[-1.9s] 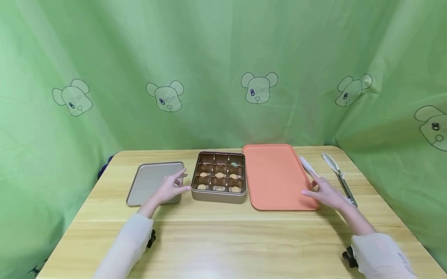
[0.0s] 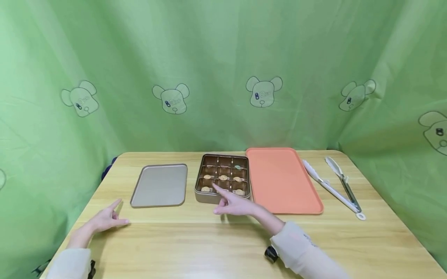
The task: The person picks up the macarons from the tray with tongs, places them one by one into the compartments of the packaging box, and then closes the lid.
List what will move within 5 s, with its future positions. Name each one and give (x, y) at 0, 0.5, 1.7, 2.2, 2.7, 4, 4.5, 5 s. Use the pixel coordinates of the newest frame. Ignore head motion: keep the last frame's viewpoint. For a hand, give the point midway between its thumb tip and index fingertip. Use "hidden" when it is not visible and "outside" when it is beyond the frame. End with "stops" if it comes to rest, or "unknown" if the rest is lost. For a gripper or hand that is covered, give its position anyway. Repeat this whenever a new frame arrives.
square metal tin lid: (160, 185) (160, 185) (160, 185) (159, 186) (159, 187) (165, 163) (188, 151) (204, 150)
left hand: (137, 210) (139, 209) (145, 205) (150, 204) (146, 201) (149, 185) (169, 171) (182, 162)
right hand: (225, 196) (203, 203) (193, 198) (192, 196) (194, 193) (203, 174) (230, 166) (249, 168)

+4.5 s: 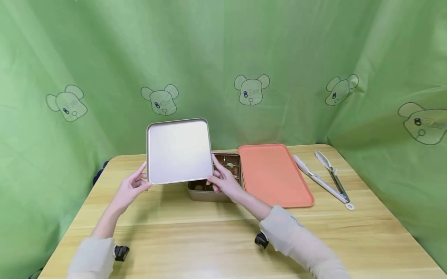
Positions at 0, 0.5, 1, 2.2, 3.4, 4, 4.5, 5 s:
square metal tin lid: (180, 151) (195, 150) (199, 154) (214, 159) (215, 166) (216, 167) (216, 170) (215, 170)
left hand: (161, 172) (173, 162) (176, 157) (192, 162) (199, 172) (204, 173) (205, 177) (205, 176)
right hand: (221, 164) (240, 165) (247, 169) (253, 157) (256, 170) (252, 173) (249, 179) (249, 175)

